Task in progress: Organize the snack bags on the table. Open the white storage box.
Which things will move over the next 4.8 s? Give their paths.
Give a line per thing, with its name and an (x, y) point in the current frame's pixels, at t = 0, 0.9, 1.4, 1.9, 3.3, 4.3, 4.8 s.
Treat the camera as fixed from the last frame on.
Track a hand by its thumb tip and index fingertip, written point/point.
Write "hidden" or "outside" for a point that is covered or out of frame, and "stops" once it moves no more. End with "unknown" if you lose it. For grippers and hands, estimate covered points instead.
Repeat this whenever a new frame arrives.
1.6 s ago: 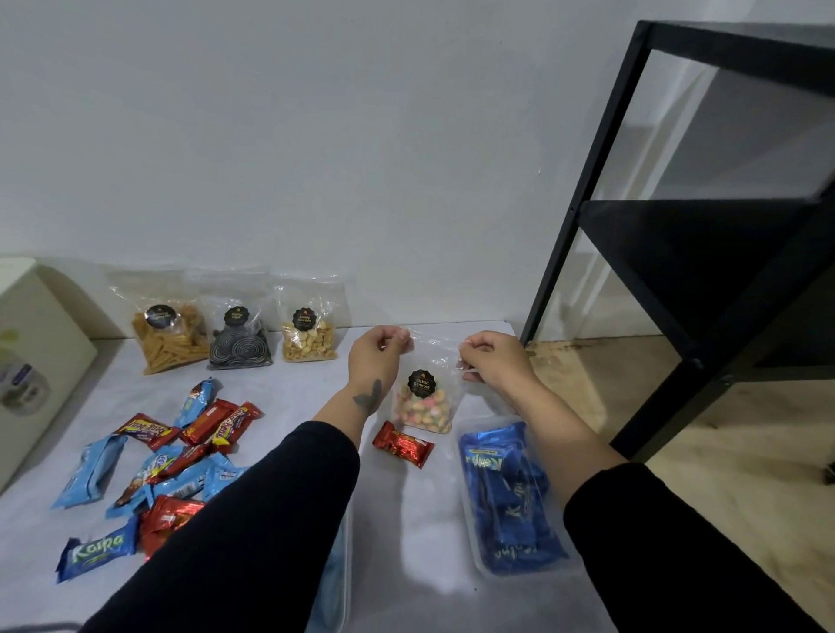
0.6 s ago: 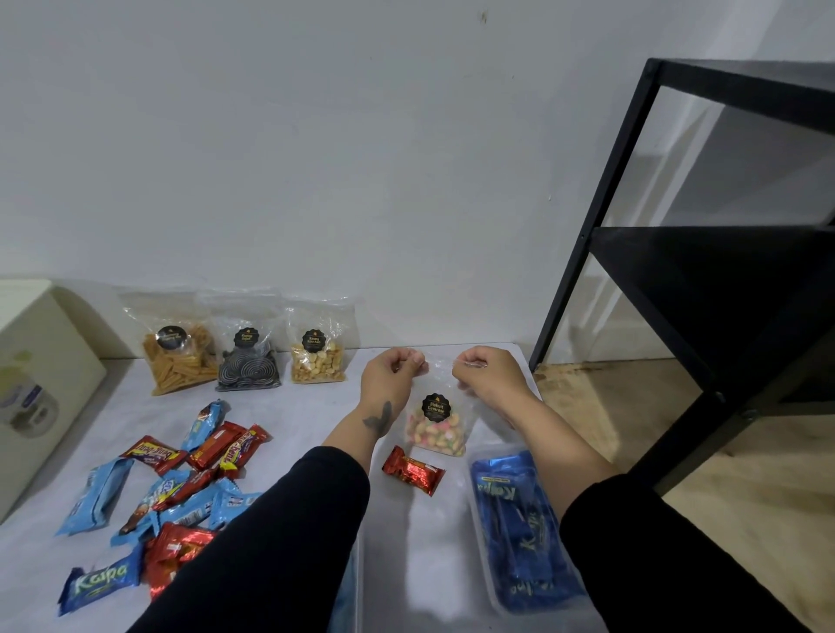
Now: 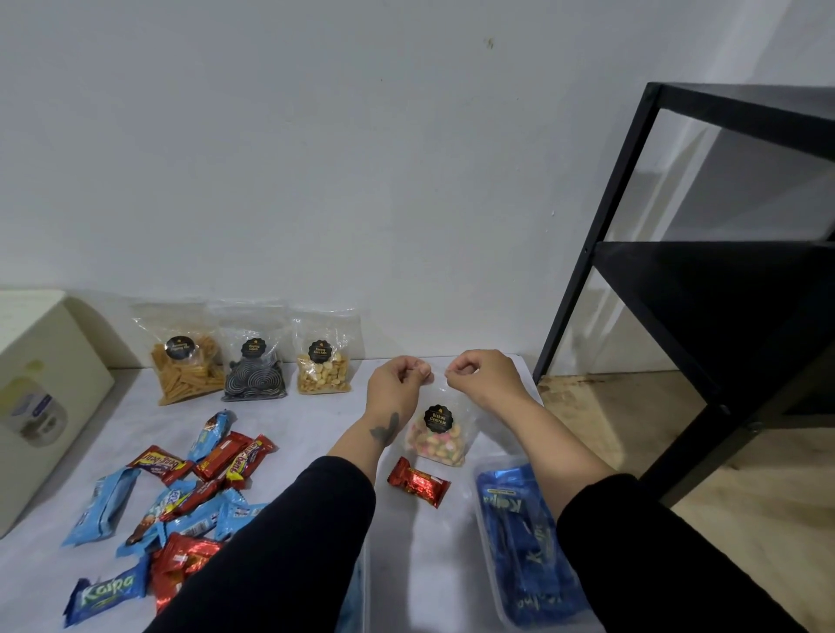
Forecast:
clear bag of pastel candies: (438, 427) (412, 422) (411, 416) (413, 406) (380, 367) stops
white perforated box lid: (23, 311) (23, 311) (23, 311) (23, 311) (23, 311) (23, 311) outside
left hand: (423, 365)/(428, 369) (400, 357)/(405, 362) (397, 352)/(395, 352) (406, 357)/(406, 361) (290, 372)/(281, 359) outside outside
right hand: (447, 375)/(447, 379) (447, 370)/(426, 367) (438, 372)/(436, 379) (428, 352)/(421, 360) (321, 370)/(334, 353) outside outside/(30, 327)

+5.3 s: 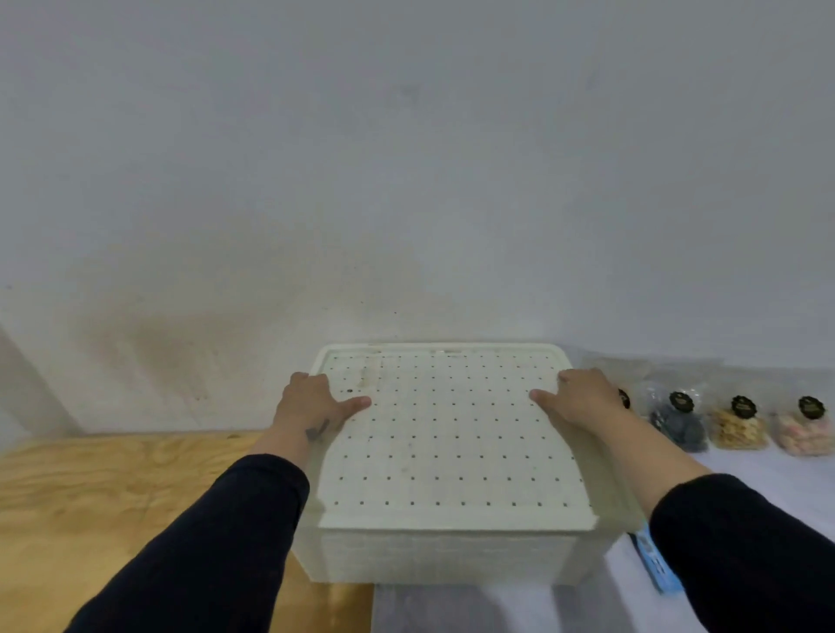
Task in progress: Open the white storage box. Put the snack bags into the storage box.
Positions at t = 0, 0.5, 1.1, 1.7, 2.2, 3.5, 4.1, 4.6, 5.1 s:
white perforated box lid: (450, 428) (453, 389) (526, 617) outside outside (463, 588) stops
clear bag of orange snack sticks: (621, 398) (621, 398) (621, 398) (621, 398) (621, 398) (621, 398) (620, 413) (640, 341) (427, 348)
clear bag of dark striped cookies: (678, 416) (678, 416) (678, 416) (678, 416) (678, 416) (678, 416) (677, 418) (718, 342) (516, 341)
left hand: (372, 399)/(326, 409) (361, 355)/(303, 332) (367, 630)/(244, 558) outside outside (656, 439)/(613, 390) (621, 439)/(601, 380) (650, 369)/(621, 302) (431, 383)/(396, 308)
right hand: (529, 386)/(561, 381) (544, 360)/(590, 338) (691, 592)/(742, 490) outside outside (710, 437)/(709, 395) (689, 438)/(694, 385) (725, 364)/(743, 302) (523, 361)/(537, 292)

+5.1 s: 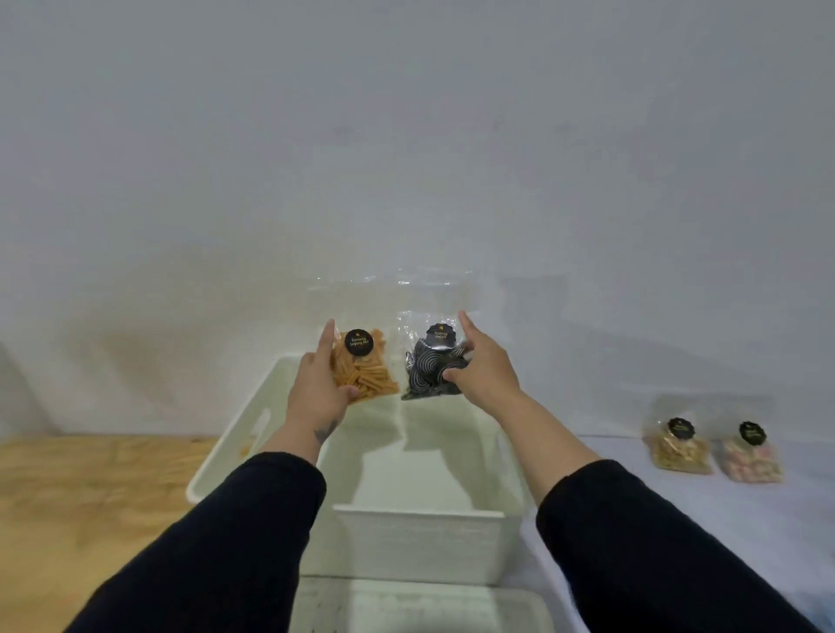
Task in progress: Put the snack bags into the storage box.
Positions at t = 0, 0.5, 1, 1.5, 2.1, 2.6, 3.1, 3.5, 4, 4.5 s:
clear bag of pastel candies: (750, 449) (750, 449) (750, 449) (750, 449) (750, 449) (750, 449) (750, 449) (750, 456) (781, 453) (647, 397)
clear bag of orange snack sticks: (361, 359) (321, 426) (325, 424) (313, 423) stops
clear bag of dark striped cookies: (436, 354) (366, 419) (361, 431) stops
clear bag of yellow snacks: (680, 442) (680, 442) (680, 442) (680, 442) (680, 442) (680, 442) (680, 442) (685, 449) (702, 455) (549, 412)
left hand: (357, 390)/(329, 320) (299, 443)/(301, 385) (311, 449)/(303, 385) (374, 421)/(382, 404) (677, 525)/(667, 501) (752, 547)/(726, 521) (698, 454)/(673, 429) (679, 470)/(665, 429) (687, 484)/(677, 423) (519, 459)/(512, 379)
right hand: (442, 373)/(460, 309) (379, 430)/(390, 382) (370, 429)/(376, 390) (418, 417)/(410, 400) (780, 557)/(748, 520) outside (796, 476)/(780, 427) (790, 476)/(765, 425) (823, 472)/(794, 407) (673, 412)/(659, 337)

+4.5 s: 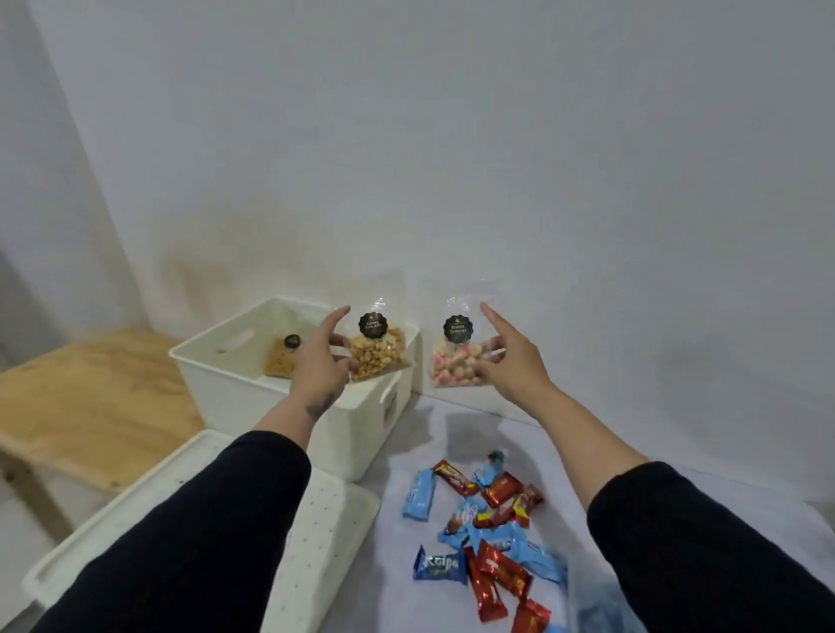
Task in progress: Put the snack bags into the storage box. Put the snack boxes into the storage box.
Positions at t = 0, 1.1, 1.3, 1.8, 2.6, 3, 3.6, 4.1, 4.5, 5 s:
clear bag of pastel candies: (458, 347) (358, 364) (363, 373) (371, 371) stops
clear bag of yellow snacks: (376, 339) (346, 370) stops
clear tub of light blue snacks: (603, 607) (603, 607) (603, 607) (603, 607) (603, 607) (603, 607) outside outside outside outside
left hand: (345, 366)/(349, 308) (325, 369)/(341, 349) (328, 382)/(349, 348) (314, 350)/(335, 335) (462, 448)/(470, 431) outside/(561, 588) outside/(578, 582) outside/(716, 567) outside outside
right hand: (479, 364)/(481, 303) (377, 373)/(390, 342) (371, 379)/(394, 346) (363, 358)/(379, 339) (505, 481)/(521, 457) outside outside outside outside outside

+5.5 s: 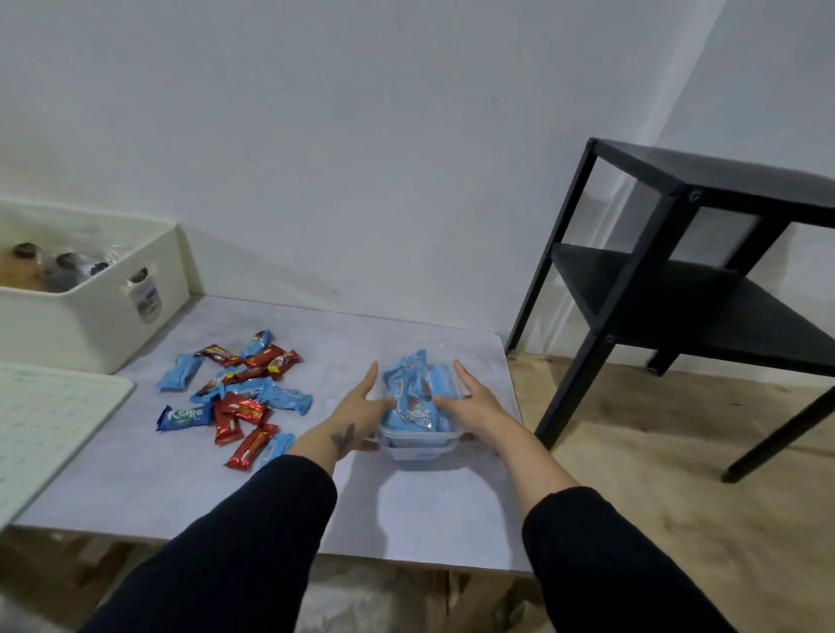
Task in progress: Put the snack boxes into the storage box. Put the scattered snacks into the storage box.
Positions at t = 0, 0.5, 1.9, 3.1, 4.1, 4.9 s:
clear tub of light blue snacks: (420, 395) (186, 319) (53, 285) (78, 282) stops
clear tub of dark blue snacks: (421, 445) (219, 373) hidden hidden hidden hidden
handful of mostly blue wrapped snacks: (193, 394) (193, 394) (193, 394) (193, 394) (223, 374) (138, 242)
handful of mostly red wrapped snacks: (241, 422) (241, 422) (241, 422) (241, 422) (266, 395) (219, 262)
left hand: (392, 394)/(374, 362) (131, 315)/(122, 278) (17, 299)/(37, 272) (126, 256)/(155, 238) (227, 385)/(236, 373) (178, 254)/(186, 240)
right hand: (433, 395)/(456, 357) (184, 314)/(235, 274) (49, 296)/(84, 274) (148, 296)/(177, 295) (242, 392)/(272, 378) (210, 269)/(236, 250)

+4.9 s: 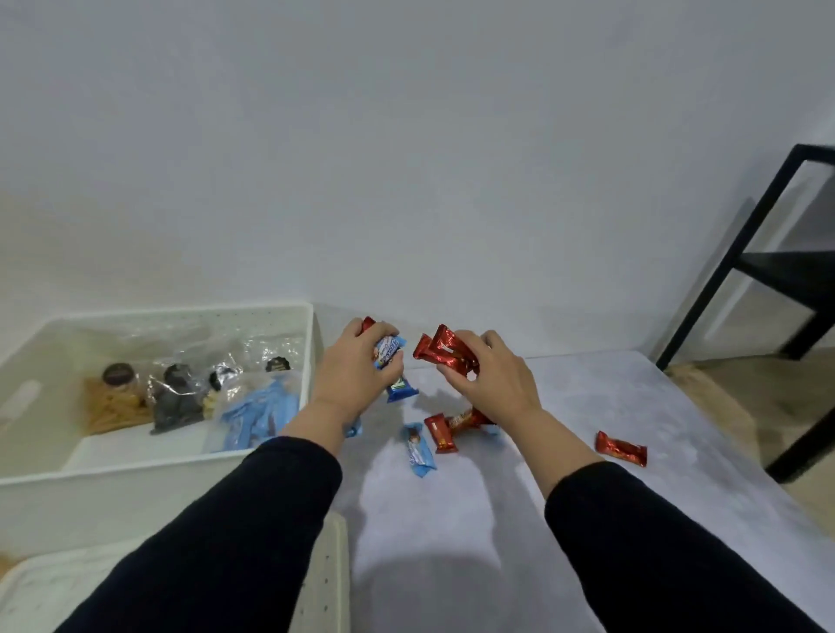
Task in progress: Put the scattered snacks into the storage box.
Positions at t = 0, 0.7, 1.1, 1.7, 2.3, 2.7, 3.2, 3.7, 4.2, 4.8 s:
shiny red wrapped snack: (621, 449) (621, 449) (621, 449) (621, 449) (621, 449) (593, 433) (539, 414) hidden hidden hidden
handful of mostly blue wrapped snacks: (381, 355) (38, 369) (110, 446) stops
handful of mostly red wrapped snacks: (447, 352) (133, 354) (111, 461) stops
handful of red, yellow and blue snack bars: (440, 435) (440, 435) (440, 435) (440, 435) (465, 417) (445, 439) (427, 440) (440, 443) (384, 335) (84, 345)
light blue wrapped snack: (491, 428) (491, 428) (491, 428) (491, 428) (491, 428) (491, 428) (486, 423) (484, 441) (444, 339) (140, 341)
left hand: (399, 353)/(397, 332) (59, 361)/(60, 339) (95, 411)/(111, 396) (332, 353)/(345, 339) (483, 428)/(474, 397) (496, 438)/(472, 410) (458, 430)/(444, 412) (451, 445)/(435, 441) (395, 337)/(394, 313) (62, 341)/(70, 321)
right hand: (441, 363)/(452, 332) (83, 364)/(118, 336) (123, 412)/(135, 398) (378, 371)/(388, 355) (577, 445)/(587, 431) (542, 442)/(556, 418) (480, 433)/(493, 414) (484, 463)/(495, 452) (435, 347)/(445, 332) (138, 359)/(136, 331)

